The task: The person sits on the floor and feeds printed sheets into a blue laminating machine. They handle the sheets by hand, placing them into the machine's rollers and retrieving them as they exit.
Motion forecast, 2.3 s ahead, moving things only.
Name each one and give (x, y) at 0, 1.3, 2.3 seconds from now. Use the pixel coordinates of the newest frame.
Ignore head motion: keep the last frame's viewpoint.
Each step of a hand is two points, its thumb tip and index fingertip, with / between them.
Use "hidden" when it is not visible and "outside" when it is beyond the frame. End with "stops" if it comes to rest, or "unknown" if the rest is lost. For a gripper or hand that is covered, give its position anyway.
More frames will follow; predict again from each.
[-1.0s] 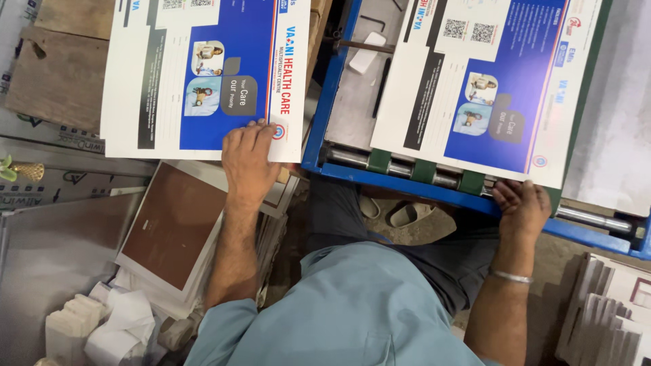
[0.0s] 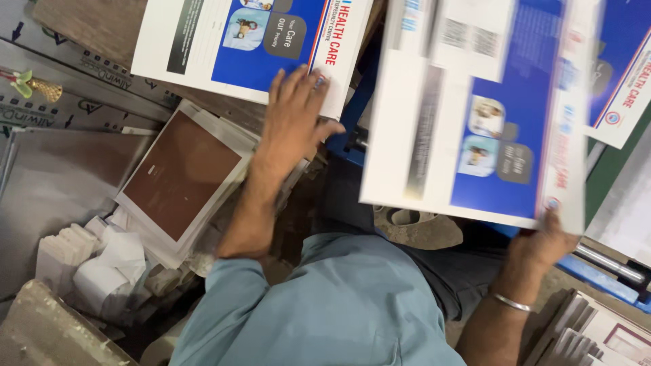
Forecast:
printed health care sheet: (480, 112) (267, 31) hidden
printed health care sheet: (618, 66) (521, 128) (253, 19)
left hand: (342, 130)/(324, 81) (317, 120)/(320, 100) (288, 85)/(292, 65)
right hand: (553, 203)/(569, 187) (553, 233)/(565, 223) (514, 200)/(510, 188)

